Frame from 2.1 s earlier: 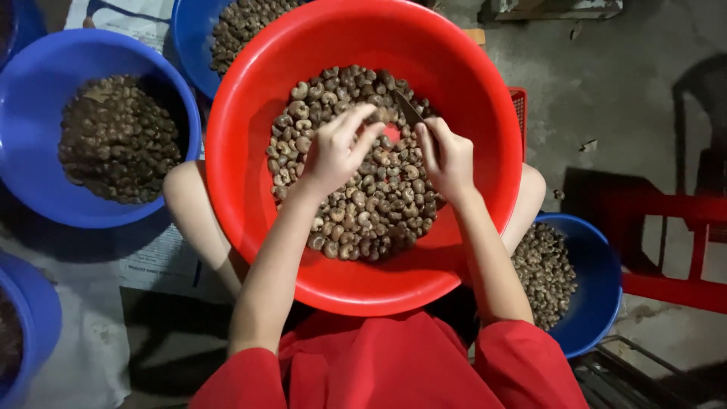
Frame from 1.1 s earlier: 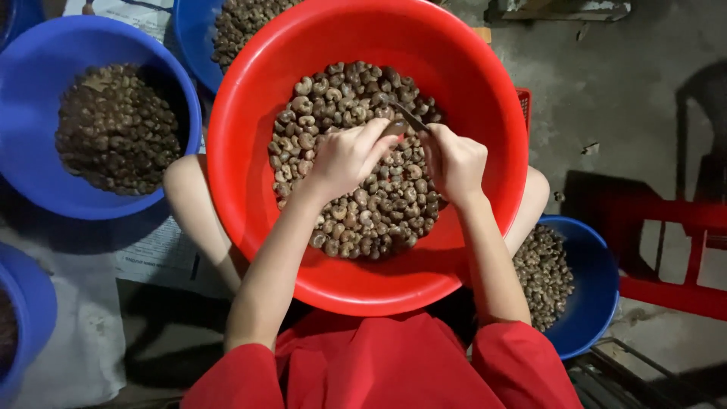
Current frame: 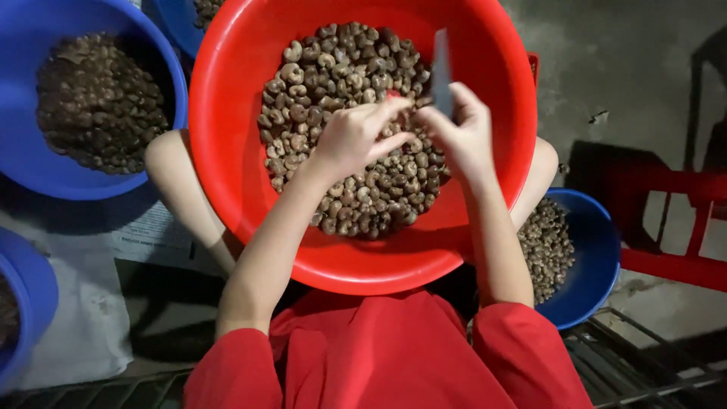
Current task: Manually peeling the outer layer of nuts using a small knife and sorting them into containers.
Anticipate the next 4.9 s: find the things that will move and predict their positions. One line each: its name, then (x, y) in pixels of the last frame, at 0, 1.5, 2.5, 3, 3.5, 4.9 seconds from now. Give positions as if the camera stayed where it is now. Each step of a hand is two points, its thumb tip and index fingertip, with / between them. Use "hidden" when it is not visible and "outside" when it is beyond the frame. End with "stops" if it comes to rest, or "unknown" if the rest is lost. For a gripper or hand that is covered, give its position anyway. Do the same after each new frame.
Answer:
small dark-bladed knife: (442, 82) (432, 72) (408, 96) (411, 80) (415, 93) (422, 85)
brown cashew nut: (409, 120) (408, 99) (371, 89) (396, 108) (395, 111) (404, 119)
left hand: (404, 127)/(406, 101) (401, 109)/(407, 93) (374, 100)/(369, 80) (389, 120)/(396, 97) (392, 117)/(398, 110) (406, 131)/(408, 104)
right hand: (416, 109)/(425, 100) (415, 91)/(422, 85) (418, 104)/(418, 101) (400, 103)/(403, 96) (401, 110)/(406, 97) (417, 109)/(413, 105)

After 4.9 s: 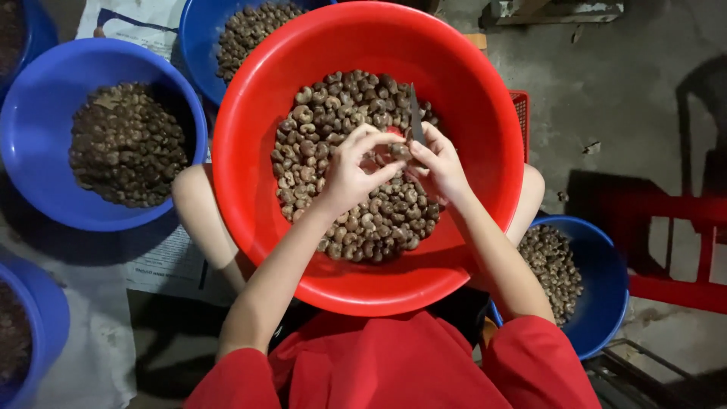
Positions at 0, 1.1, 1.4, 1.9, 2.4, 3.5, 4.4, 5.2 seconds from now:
small dark-bladed knife: (416, 120) (403, 133) (414, 120) (413, 127) (409, 134) (413, 120) (436, 141) (451, 106)
brown cashew nut: (400, 151) (380, 138) (385, 132) (388, 140) (383, 133) (383, 144) (424, 171) hidden
left hand: (403, 162)/(403, 138) (382, 146)/(375, 139) (388, 144)/(384, 161) (387, 146)/(385, 174) (374, 143)/(389, 148) (387, 152)/(387, 153) (424, 185)/(409, 179) (375, 171)/(367, 148)
right hand: (412, 142)/(409, 138) (414, 140)/(415, 140) (423, 134)/(425, 131) (420, 140)/(420, 139) (413, 144)/(414, 145) (426, 132)/(423, 127) (414, 173)/(422, 160) (520, 104)/(528, 105)

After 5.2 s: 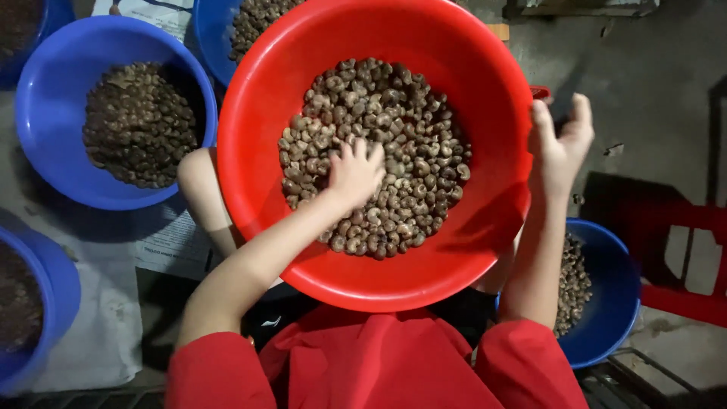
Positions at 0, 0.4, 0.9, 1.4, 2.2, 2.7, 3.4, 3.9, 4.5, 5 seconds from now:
small dark-bladed knife: (466, 102) (478, 80) (468, 85) (427, 105) (420, 128) (415, 128) (430, 117) (426, 138) (424, 119) (432, 118)
brown cashew nut: hidden hidden hidden (394, 111) (382, 116) (386, 118) (404, 135) (389, 131) (397, 134) (409, 137)
left hand: (383, 165)/(376, 142) (390, 201)/(391, 206) (376, 131)/(382, 119) (400, 115)/(395, 107) (386, 123)/(378, 106) (388, 125)/(382, 109) (410, 145)/(408, 134) (388, 137)/(386, 130) (397, 144)/(397, 154) (404, 148)/(401, 128)
right hand: (539, 105)/(548, 106) (462, 98)/(466, 100) (456, 103)/(462, 104) (417, 121)/(420, 115) (428, 133)/(432, 132) (427, 137)/(429, 136) (414, 140)/(420, 138) (432, 140)/(428, 137) (431, 130)/(434, 133) (420, 141)/(423, 129)

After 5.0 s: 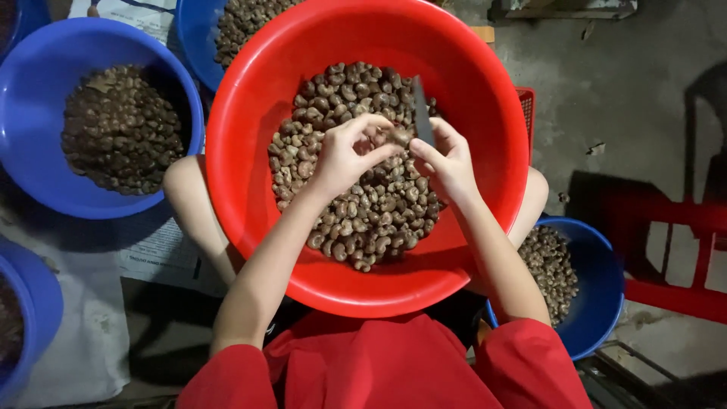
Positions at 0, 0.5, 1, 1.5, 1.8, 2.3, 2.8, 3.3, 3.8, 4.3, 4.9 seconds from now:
small dark-bladed knife: (423, 117) (416, 123) (413, 124) (413, 123) (417, 116) (423, 114) (406, 125) (547, 115) (593, 108) (400, 120) (408, 115)
brown cashew nut: (400, 136) (396, 125) (396, 133) (395, 131) (405, 132) (404, 145) (386, 123) hidden hidden hidden hidden
left hand: (396, 147)/(392, 127) (392, 136)/(397, 123) (391, 143)/(396, 126) (388, 142)/(399, 126) (398, 146)/(406, 131) (397, 151)/(403, 132) (391, 133)/(386, 116) (387, 147)/(384, 131) (354, 152)/(357, 145) (380, 123)/(377, 104) (376, 121)/(381, 113)
right hand: (412, 140)/(414, 128) (400, 139)/(406, 129) (423, 132)/(424, 135) (419, 134)/(421, 136) (403, 137)/(409, 119) (410, 137)/(414, 127) (415, 136)/(415, 132) (516, 111)/(526, 115) (570, 114)/(586, 109) (410, 131)/(412, 119) (420, 127)/(421, 121)

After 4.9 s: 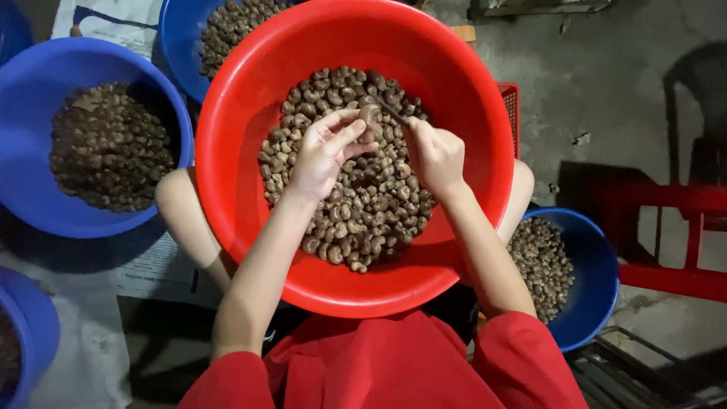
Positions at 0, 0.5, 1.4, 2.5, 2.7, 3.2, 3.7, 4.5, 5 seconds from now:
small dark-bladed knife: (394, 115) (404, 110) (398, 116) (390, 131) (398, 132) (391, 124) (409, 115) (598, 178) (501, 173)
large red plastic basin of nuts: (354, 158) (354, 158) (354, 158) (354, 158) (354, 158) (354, 158) (354, 158) (347, 133) (292, 164)
brown cashew nut: (369, 116) (388, 142) (365, 114) (371, 129) (373, 128) (370, 128) (393, 155) hidden hidden
left hand: (363, 122)/(367, 114) (389, 151)/(390, 130) (360, 123)/(357, 103) (379, 139)/(369, 136) (378, 139)/(368, 136) (376, 135)/(361, 145) (398, 158)/(387, 154) (376, 164)/(378, 156) (313, 171)/(313, 164)
right hand: (407, 126)/(407, 120) (394, 132)/(396, 125) (411, 131)/(411, 124) (398, 141)/(397, 134) (406, 139)/(403, 132) (403, 135)/(405, 132) (393, 145)/(399, 136) (590, 172)/(582, 172) (493, 174)/(502, 171)

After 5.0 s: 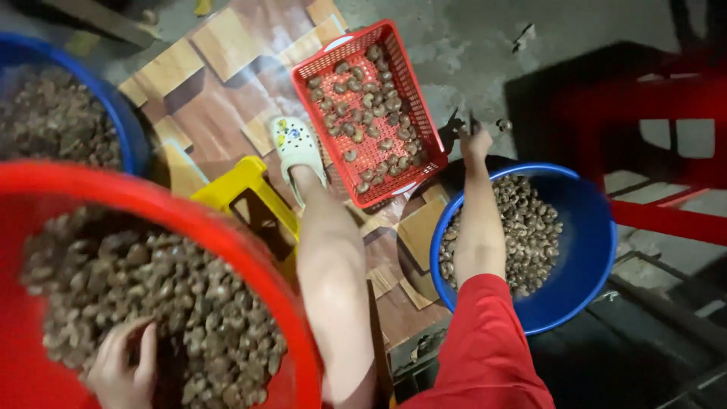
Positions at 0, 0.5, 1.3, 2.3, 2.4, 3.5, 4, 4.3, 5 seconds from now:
small dark-bladed knife: (471, 124) (459, 124) (470, 155) outside outside outside outside outside outside
large red plastic basin of nuts: (119, 335) (120, 341) (105, 313) outside outside outside stops
left hand: (150, 331)/(146, 322) (139, 313)/(136, 306) (101, 319)/(85, 301) outside/(34, 402) outside outside outside outside outside
right hand: (460, 129)/(473, 119) (441, 126)/(452, 110) (452, 154)/(460, 153) outside outside outside outside outside outside

